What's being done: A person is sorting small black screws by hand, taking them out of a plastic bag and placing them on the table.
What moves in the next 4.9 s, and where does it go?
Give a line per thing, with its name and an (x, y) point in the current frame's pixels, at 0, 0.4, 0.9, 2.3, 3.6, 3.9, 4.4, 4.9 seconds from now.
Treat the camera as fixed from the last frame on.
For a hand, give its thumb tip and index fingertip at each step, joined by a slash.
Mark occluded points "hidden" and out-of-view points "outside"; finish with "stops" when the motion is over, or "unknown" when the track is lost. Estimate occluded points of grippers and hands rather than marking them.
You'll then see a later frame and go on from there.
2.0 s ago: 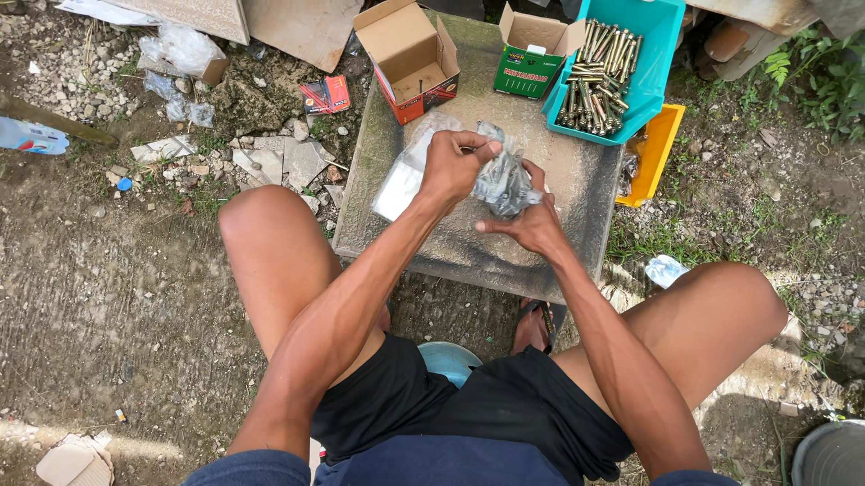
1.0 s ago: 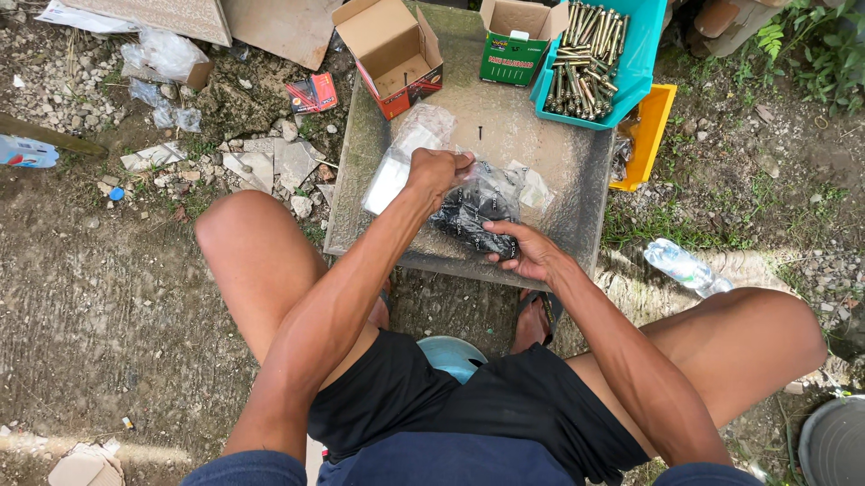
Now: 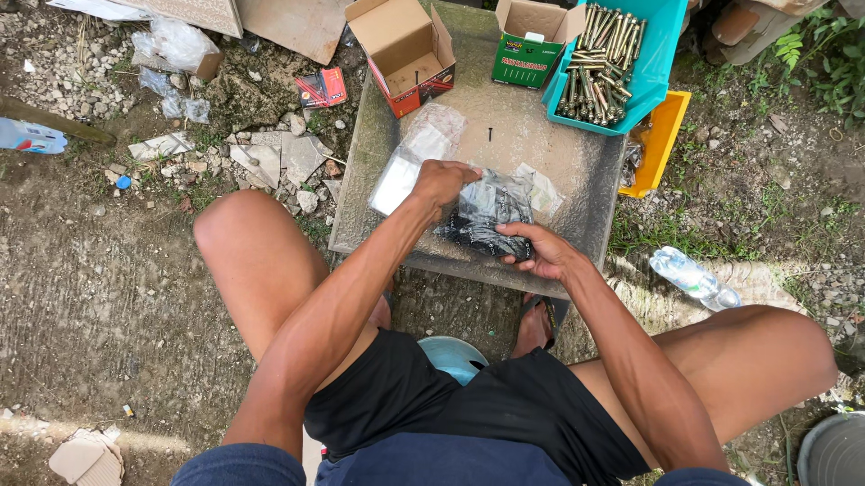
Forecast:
large clear plastic bag of black screws: (491, 220) (495, 213) (495, 214) (505, 215) (502, 215) (502, 212) (502, 201) (502, 211)
small clear zip bag: (476, 200) hidden hidden (479, 195) (469, 192) (465, 190) (465, 172) (473, 180)
left hand: (478, 174)/(473, 171) (477, 188)/(473, 193) (478, 191)/(467, 196) (481, 169)/(480, 177) (463, 170)/(462, 179) (460, 170)/(459, 180) (462, 149)/(461, 164) (470, 156)/(472, 166)
right hand: (499, 228)/(502, 235) (505, 213)/(504, 222) (503, 208)/(506, 221) (538, 184)/(534, 186) (535, 190)/(532, 187) (552, 180)/(545, 177) (562, 175)/(555, 169) (544, 174)/(534, 173)

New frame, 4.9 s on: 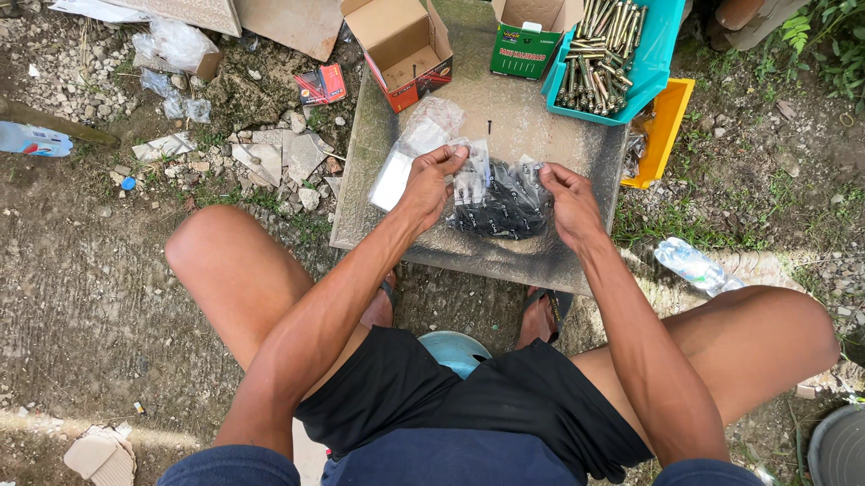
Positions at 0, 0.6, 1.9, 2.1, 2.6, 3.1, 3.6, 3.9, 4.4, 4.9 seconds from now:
small clear zip bag: (470, 173) (472, 176) (471, 170) (473, 174) (475, 175) (472, 170) (471, 165) (473, 166) (466, 190) (466, 194)
left hand: (468, 148)/(469, 158) (474, 155)/(477, 160) (473, 148)/(474, 158) (478, 155)/(480, 163) (478, 157)/(480, 164) (474, 151)/(478, 156) (474, 148)/(475, 158) (475, 142)/(476, 148) (475, 174)/(474, 185) (472, 178)/(472, 182)
right hand: (544, 166)/(533, 165) (550, 165)/(535, 172) (548, 169)/(535, 173) (547, 168)/(536, 179) (544, 167)/(535, 173) (552, 165)/(540, 177) (588, 157)/(536, 166) (533, 190)/(537, 193) (528, 196)/(525, 187) (521, 209)/(523, 215)

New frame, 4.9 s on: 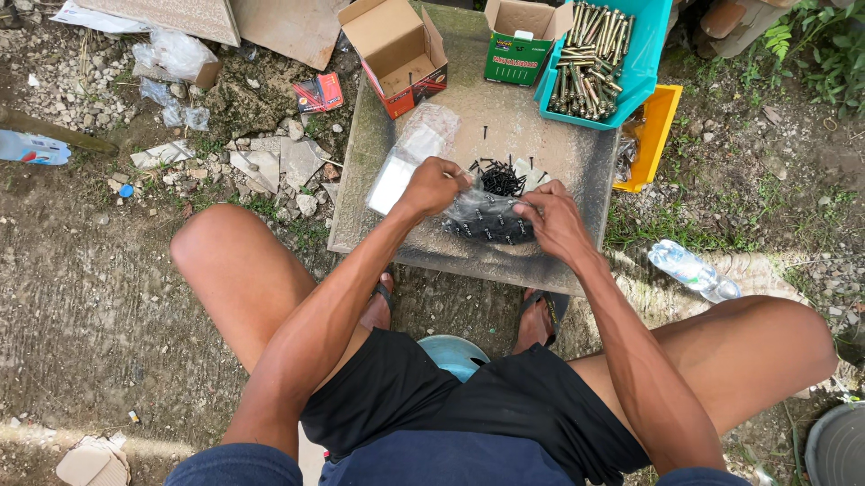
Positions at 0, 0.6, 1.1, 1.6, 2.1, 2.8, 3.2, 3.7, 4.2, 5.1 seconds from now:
large clear plastic bag of black screws: (491, 217) (547, 143) (556, 133) stops
small clear zip bag: (462, 196) (448, 172) (459, 187) (456, 199) (460, 197) (455, 205) (457, 204) (460, 204) (459, 203) (465, 192)
left hand: (468, 180)/(468, 185) (454, 149)/(455, 155) (463, 166)/(463, 170) (457, 181)/(461, 181) (464, 185)/(466, 180) stops
right hand: (517, 211)/(519, 217) (590, 140)/(577, 162) (584, 129)/(591, 125) (536, 182)/(541, 181) (538, 180)/(540, 176) (528, 169)/(531, 167) (528, 170)/(531, 168) (522, 166)/(526, 163) (517, 167)/(521, 161) (502, 175)/(503, 164)

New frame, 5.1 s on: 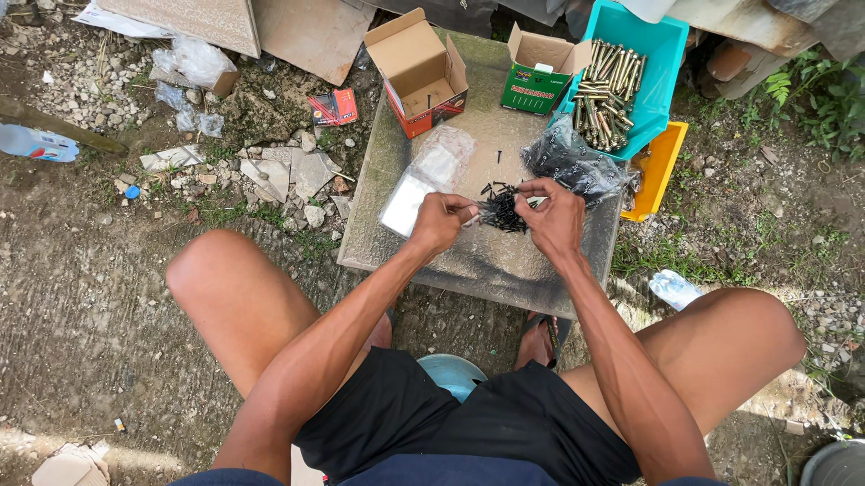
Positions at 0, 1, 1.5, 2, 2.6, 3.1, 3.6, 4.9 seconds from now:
small clear zip bag: (480, 216) (498, 217) (498, 216) (507, 216) (505, 209) stops
left hand: (477, 211)/(477, 208) (490, 220)/(493, 214) (492, 219)/(494, 213) (501, 213)/(505, 203) (491, 199)/(496, 196) (483, 197)/(489, 193) (484, 198)/(488, 195) (491, 210)/(493, 201)
right hand: (518, 202)/(519, 192) (513, 220)/(507, 212) (520, 213)/(510, 203) (518, 214)/(519, 205) (531, 200)/(527, 196) (523, 225)/(523, 213) (526, 221)/(524, 217) (524, 203)/(520, 202)

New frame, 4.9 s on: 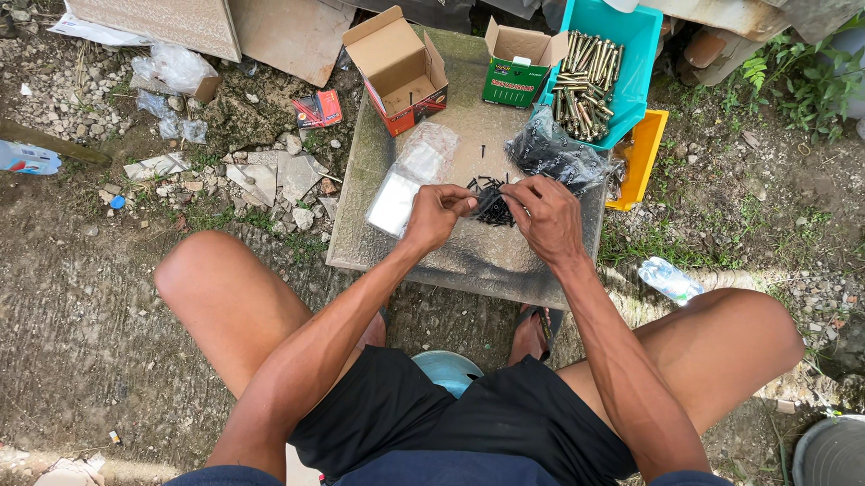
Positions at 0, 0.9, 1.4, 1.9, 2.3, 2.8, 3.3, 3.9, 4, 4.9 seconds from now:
right hand: (508, 194)/(504, 193) (504, 213)/(499, 196) (500, 214)/(499, 208) (513, 197)/(511, 188) (506, 200)/(503, 196) (515, 196)/(509, 191) (509, 222)/(505, 203) (515, 215)/(508, 208) (518, 212)/(510, 203) (515, 204)/(510, 187)

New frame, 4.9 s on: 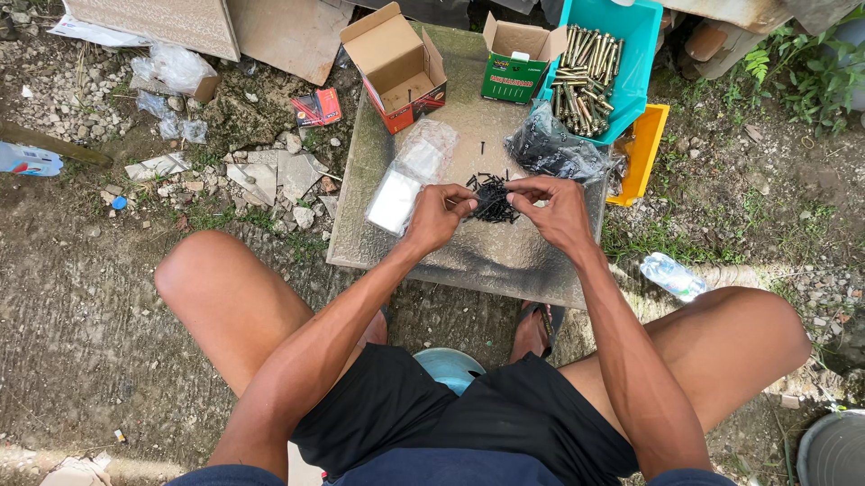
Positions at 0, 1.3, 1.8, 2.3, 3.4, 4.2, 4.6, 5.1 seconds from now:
left hand: (477, 205)/(479, 198) (478, 204)/(482, 197) (476, 183)/(476, 176) (467, 178)/(474, 175) (479, 183)/(485, 182) (484, 195)/(486, 189) stops
right hand: (513, 200)/(508, 183) (521, 205)/(517, 195) (508, 221)/(512, 211) (514, 219)/(512, 213) (519, 233)/(521, 229) (507, 195)/(511, 187) (496, 205)/(499, 195) (530, 193)/(525, 184)

